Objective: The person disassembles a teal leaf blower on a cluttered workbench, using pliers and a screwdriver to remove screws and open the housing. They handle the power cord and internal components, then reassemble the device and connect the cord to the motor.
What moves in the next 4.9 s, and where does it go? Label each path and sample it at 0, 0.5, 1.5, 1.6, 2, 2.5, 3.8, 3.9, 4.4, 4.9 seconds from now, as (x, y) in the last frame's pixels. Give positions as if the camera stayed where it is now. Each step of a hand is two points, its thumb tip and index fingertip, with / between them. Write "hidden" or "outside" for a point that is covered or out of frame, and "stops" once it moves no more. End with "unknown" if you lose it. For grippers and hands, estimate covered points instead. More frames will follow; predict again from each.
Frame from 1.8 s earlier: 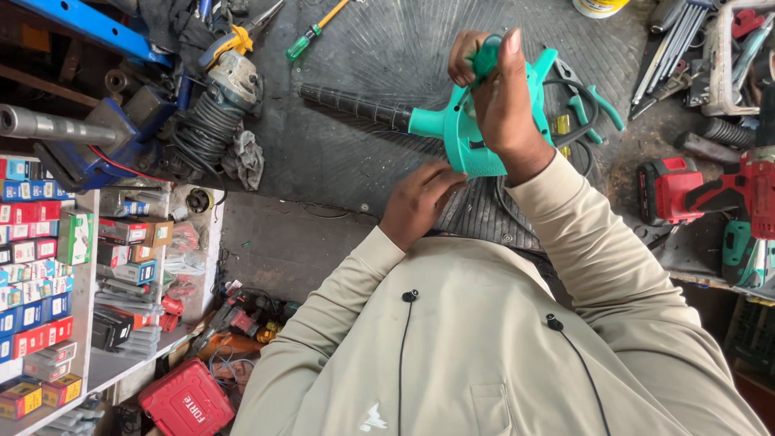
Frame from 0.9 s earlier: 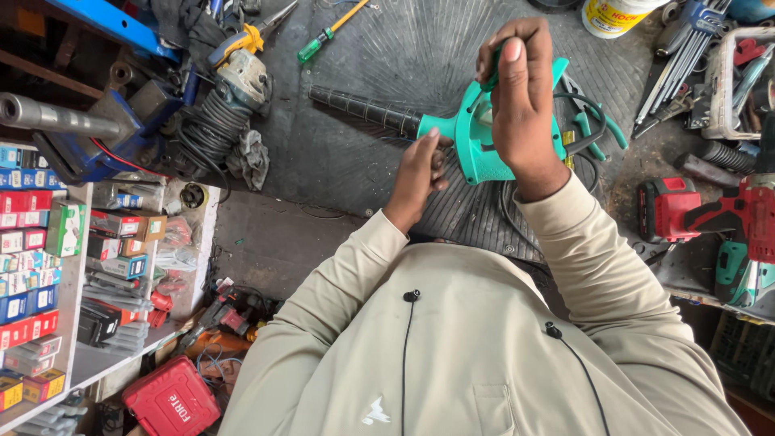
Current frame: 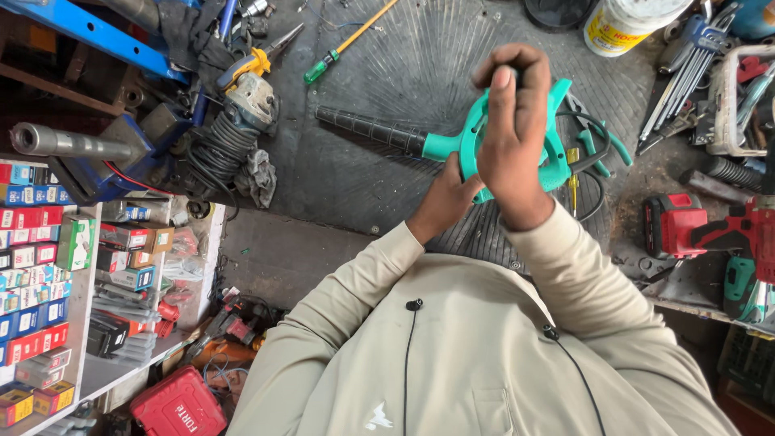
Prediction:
teal leaf blower: (490, 148) (498, 147) (494, 183) (484, 186) (492, 187) (514, 193) (529, 178) (527, 175) (529, 166) (529, 156)
green-handled screwdriver with steel shaft: (509, 80) (509, 97) (509, 132) (494, 130) (485, 138) (499, 134) (503, 121) (503, 119) (511, 121) (527, 100)
left hand: (488, 171)/(475, 155) (489, 170)/(482, 154) (506, 144)/(524, 122) (512, 149)/(499, 121) (489, 164)/(505, 141) (555, 165)/(490, 124) (543, 158)/(533, 113) (544, 147)/(512, 112) (536, 153)/(518, 124) (517, 129)/(517, 115)
right hand: (511, 74)/(497, 78) (513, 88)/(498, 108) (474, 139)/(496, 105) (464, 155)/(484, 125) (478, 144)/(480, 136) (485, 159)/(512, 142) (507, 154)/(510, 130) (498, 161)/(511, 134) (507, 162)/(520, 135) (512, 142)/(517, 124)

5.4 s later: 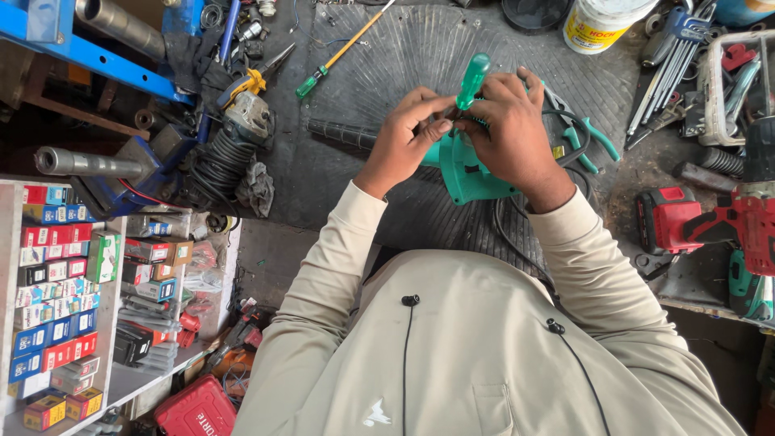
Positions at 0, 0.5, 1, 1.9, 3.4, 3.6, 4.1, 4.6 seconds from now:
teal leaf blower: (482, 148) (476, 151) (485, 149) (485, 149) (480, 141) (483, 139) (498, 133) (493, 141)
green-handled screwdriver with steel shaft: (472, 85) (462, 96) (527, 51) (610, 126) (450, 87) (450, 84) (456, 78) (474, 86)
left hand: (457, 128)/(459, 99) (460, 142)/(443, 108) (449, 143)/(439, 136) (454, 145)/(448, 138) (455, 134)/(451, 121) (456, 132)/(451, 120) (468, 125)/(461, 113) (453, 129)/(454, 115)
right hand: (461, 127)/(463, 116) (447, 130)/(449, 115) (486, 108)/(486, 91) (564, 160)/(567, 142) (456, 126)/(460, 104) (457, 126)/(462, 105) (464, 120)/(468, 96) (458, 117)/(480, 106)

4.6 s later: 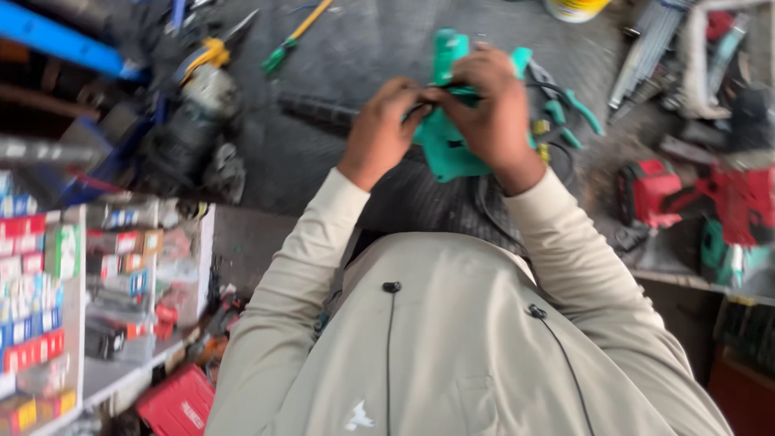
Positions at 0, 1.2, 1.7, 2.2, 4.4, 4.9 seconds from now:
teal leaf blower: (466, 121) (459, 129) (461, 128) (464, 127) (529, 123) (529, 123)
green-handled screwdriver with steel shaft: (446, 61) (444, 65) (473, 72) (462, 64) (544, 149) (478, 186)
left hand: (424, 110)/(424, 94) (426, 106)/(424, 96) (438, 108)/(431, 93) (441, 106)/(435, 96) unknown
right hand: (429, 97)/(452, 84) (427, 98)/(438, 89) (428, 101)/(442, 83) (429, 102)/(439, 64) (505, 180)/(495, 165) (485, 201)/(484, 186)

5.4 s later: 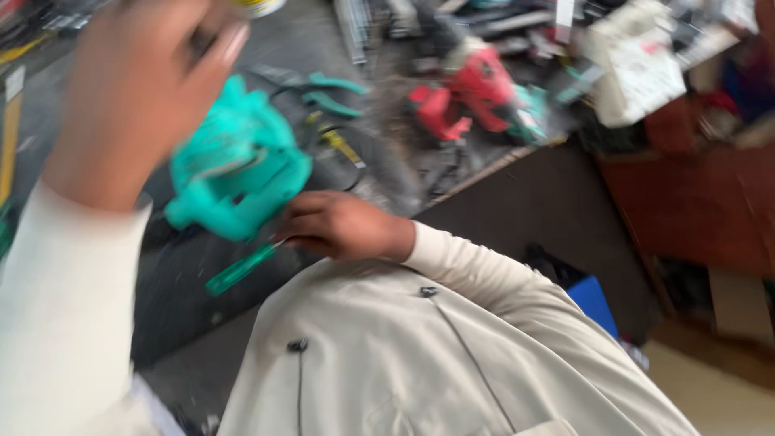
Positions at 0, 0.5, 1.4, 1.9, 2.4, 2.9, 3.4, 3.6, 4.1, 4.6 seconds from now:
teal leaf blower: (236, 163) (236, 163) (128, 281) (151, 254) (209, 223) (203, 199) (147, 199) (177, 200) (205, 191) (219, 219)
green-handled screwdriver with steel shaft: (245, 268) (198, 292) (141, 322) (157, 293) (207, 261) (176, 232) (87, 270) (135, 240) (143, 225) (125, 223)
teal U-shaped handle cover: hidden hidden hidden hidden hidden hidden (254, 147) (268, 203) (284, 210) (293, 236)
left hand: (266, 18)/(246, 15) (215, 279)/(204, 269) (117, 295)/(150, 264) (153, 262)/(163, 263) (190, 240)/(213, 242) (187, 225)/(213, 225) (117, 256)/(122, 252) (158, 233)/(140, 241) (184, 222)/(156, 223) (187, 212)/(154, 220)
right hand: (292, 248)/(277, 238) (230, 284)/(208, 261) (150, 343)/(136, 306) (163, 317)/(161, 279) (206, 283)/(198, 256) (251, 272)/(209, 221) (244, 174)/(241, 176) (249, 182)/(251, 192) (269, 162)/(256, 140) (247, 177)/(245, 164)

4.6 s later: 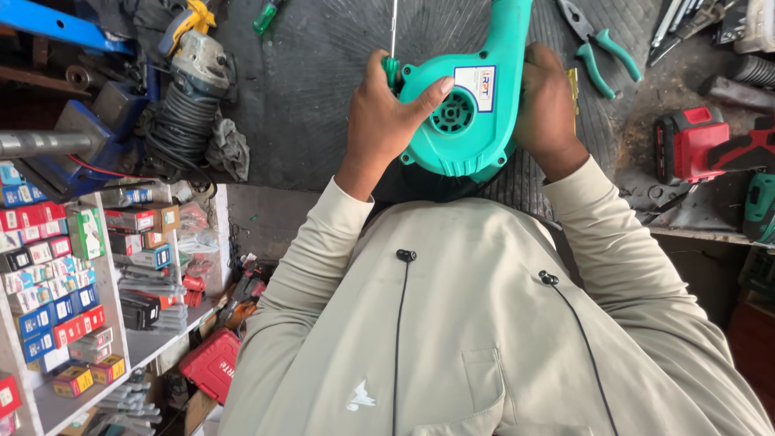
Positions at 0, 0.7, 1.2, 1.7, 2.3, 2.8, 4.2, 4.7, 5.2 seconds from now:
teal leaf blower: (460, 111) (454, 96) (457, 110) (428, 124) (450, 107) (456, 96) (461, 108) (457, 119) (457, 119)
green-handled screwdriver with steel shaft: (391, 63) (375, 36) (358, 53) (352, 77) stops
teal U-shaped handle cover: (487, 170) (479, 159) (481, 167) (451, 196) (438, 182) (441, 174) (306, 127) (296, 129) (296, 129)
black power cord: hidden hidden hidden hidden (377, 104) (354, 154) stops
left hand: (448, 88)/(403, 75) (430, 46)/(391, 41) (362, 73)/(348, 56) (415, 173)/(400, 154) (408, 137)/(396, 134) (408, 153)/(390, 128) (343, 154)/(323, 127) (362, 217)/(361, 214) (383, 245)/(392, 235)
right hand: (491, 89)/(499, 74) (497, 92)/(521, 87) (502, 169)/(480, 104) (459, 176)/(435, 78) (440, 178)/(475, 51) (452, 174)/(486, 37) (473, 177)/(492, 67) (458, 226)/(460, 218) (445, 232)/(472, 205)

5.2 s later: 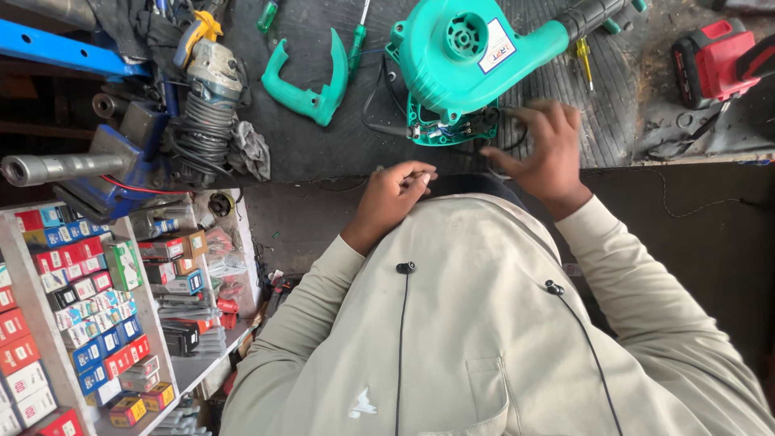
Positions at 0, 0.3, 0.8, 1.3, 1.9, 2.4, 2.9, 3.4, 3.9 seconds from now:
left hand: (427, 175)/(433, 166) (464, 165)/(469, 151) (500, 132)/(504, 130) (511, 133)/(515, 130) (520, 152)/(512, 147) (498, 157)/(492, 149) (465, 183)/(462, 164) (420, 206)/(408, 205) (405, 230)/(397, 218)
right hand: (488, 152)/(514, 114) (488, 142)/(501, 89) (520, 132)/(541, 95) (528, 137)/(551, 98) (514, 152)/(531, 132) (492, 161)/(508, 141) (522, 172)/(543, 148) (552, 223)/(560, 213) (551, 286)/(551, 276)

